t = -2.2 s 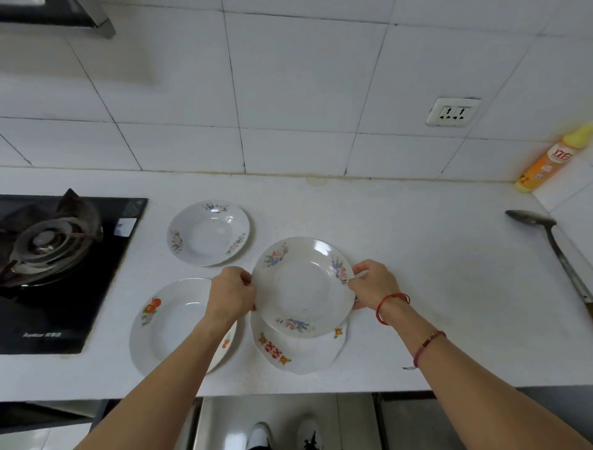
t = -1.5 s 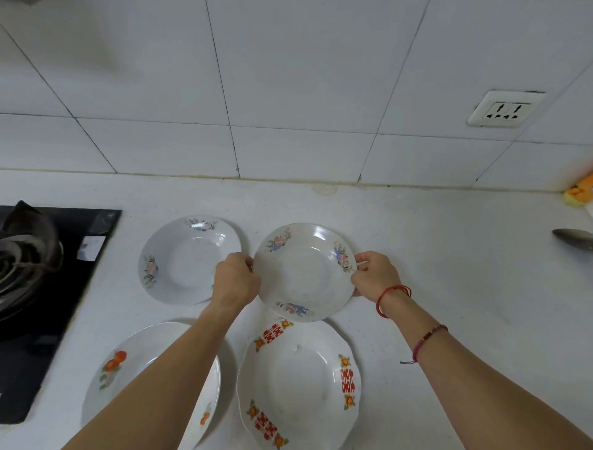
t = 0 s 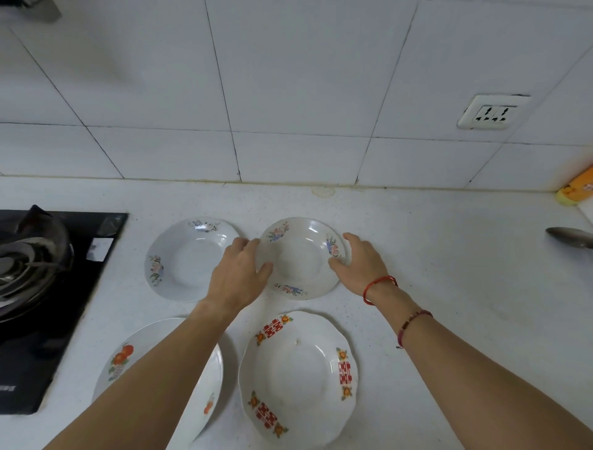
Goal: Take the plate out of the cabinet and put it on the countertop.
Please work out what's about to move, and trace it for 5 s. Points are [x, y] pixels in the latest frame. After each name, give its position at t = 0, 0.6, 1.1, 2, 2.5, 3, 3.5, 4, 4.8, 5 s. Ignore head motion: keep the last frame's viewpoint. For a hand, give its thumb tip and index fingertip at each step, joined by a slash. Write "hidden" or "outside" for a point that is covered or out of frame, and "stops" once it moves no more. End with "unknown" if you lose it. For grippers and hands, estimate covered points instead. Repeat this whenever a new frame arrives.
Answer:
small plate with pink flowers: hidden hidden hidden hidden hidden [374, 424] [374, 424] [363, 374] [362, 365] [361, 369]
scalloped plate with blue roses: hidden hidden hidden hidden hidden [368, 430] [368, 430] [356, 388] [356, 381] [355, 384]
left hand: [270, 259]/[257, 240] [278, 301]/[248, 248] [284, 335]/[251, 278] outside outside outside [342, 429]/[331, 390] [340, 357]/[335, 349] [339, 349]/[340, 349] [339, 350]/[340, 354]
right hand: [332, 259]/[343, 238] [328, 293]/[342, 248] [343, 309]/[355, 258] outside outside outside [385, 447]/[402, 419] [383, 375]/[394, 359] [384, 366]/[382, 363] [383, 366]/[382, 369]

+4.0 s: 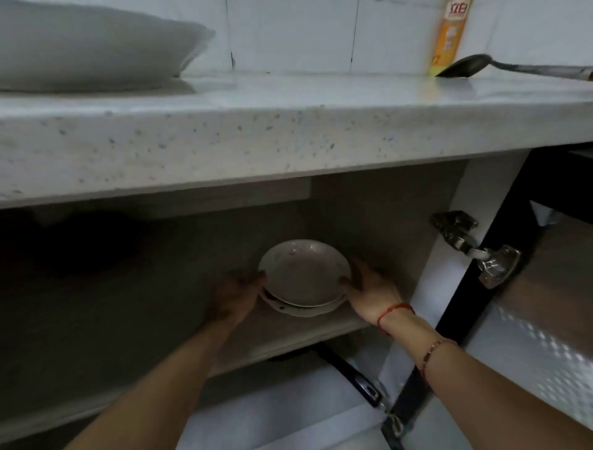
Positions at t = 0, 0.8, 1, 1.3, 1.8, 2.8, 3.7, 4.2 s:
small plate with pink flowers: [304, 272] [303, 274] [300, 272] [299, 276] [319, 344] hidden hidden hidden
scalloped plate with blue roses: [303, 308] [304, 310] [301, 308] [299, 321] [317, 431] hidden hidden [414, 161]
left hand: [265, 272]/[258, 275] [268, 278]/[271, 282] [265, 275]/[269, 279] [259, 283]/[262, 284] [252, 367]/[261, 359] unknown
right hand: [340, 276]/[349, 257] [341, 282]/[337, 277] [339, 279]/[336, 277] [338, 285]/[335, 280] [374, 372]/[372, 368] unknown

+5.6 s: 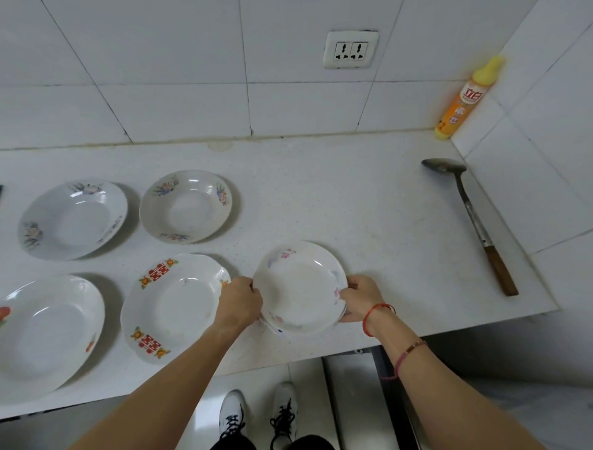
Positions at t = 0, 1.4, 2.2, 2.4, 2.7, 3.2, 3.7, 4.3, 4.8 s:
small plate with pink flowers: [300, 287] [298, 287] [289, 224] [287, 209] [285, 202] [284, 202] [284, 199] stops
scalloped plate with blue roses: [295, 331] [297, 299] stops
left hand: [250, 293]/[258, 299] [244, 301]/[257, 297] [241, 229]/[250, 227] [241, 215]/[251, 213] [242, 209]/[252, 208] [244, 207]/[252, 202] [247, 205]/[251, 206] [232, 211]/[214, 191] [198, 239]/[176, 198]
right hand: [337, 298]/[328, 289] [343, 292]/[338, 277] [329, 229]/[327, 214] [322, 214]/[321, 201] [315, 210]/[313, 199] [317, 208]/[309, 196] [317, 204]/[316, 194] [279, 207]/[293, 180] [249, 226]/[264, 187]

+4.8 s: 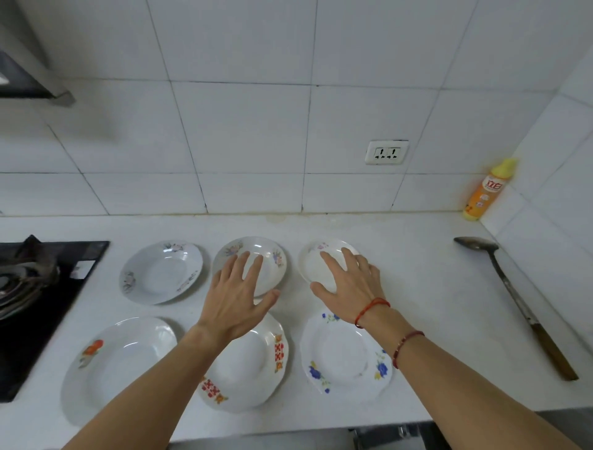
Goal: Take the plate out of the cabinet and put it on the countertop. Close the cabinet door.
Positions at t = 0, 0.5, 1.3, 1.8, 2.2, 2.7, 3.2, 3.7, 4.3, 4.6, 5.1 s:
black-framed glossy cabinet door: [394, 439] [394, 439] [394, 439] [394, 439] [394, 439] [394, 439] outside outside outside [382, 438] outside
left hand: [276, 289]/[257, 256] [273, 318]/[251, 278] outside outside outside outside outside outside outside outside outside
right hand: [314, 282]/[324, 252] [309, 304]/[318, 268] outside/[283, 447] outside outside outside outside outside outside outside outside

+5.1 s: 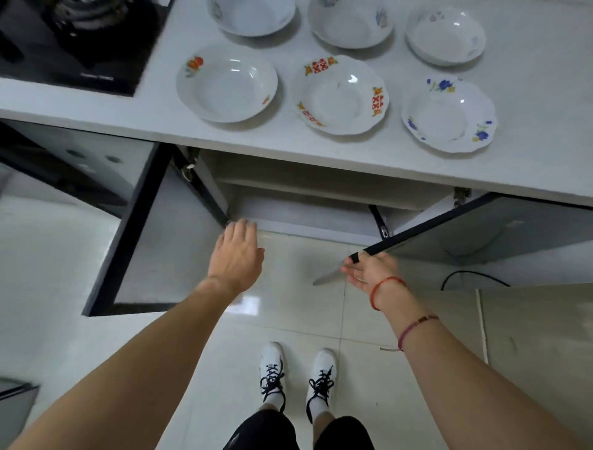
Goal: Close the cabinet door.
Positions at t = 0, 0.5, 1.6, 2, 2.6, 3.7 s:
black-framed glossy cabinet door: [417, 246] [412, 243] [411, 236] [408, 226] [403, 209] [408, 199]
black-framed glossy cabinet door: [162, 241] [173, 238] [229, 217] [242, 201] [249, 188] [256, 179]
left hand: [259, 248]/[251, 226] [137, 285]/[105, 259] [261, 249]/[251, 239] [297, 219]/[293, 221] [317, 185]/[315, 187] [321, 174]/[313, 170]
right hand: [360, 254]/[358, 254] [353, 247]/[351, 250] [354, 242]/[351, 244] [347, 228]/[348, 228] [341, 191]/[342, 192] [351, 177]/[347, 187]

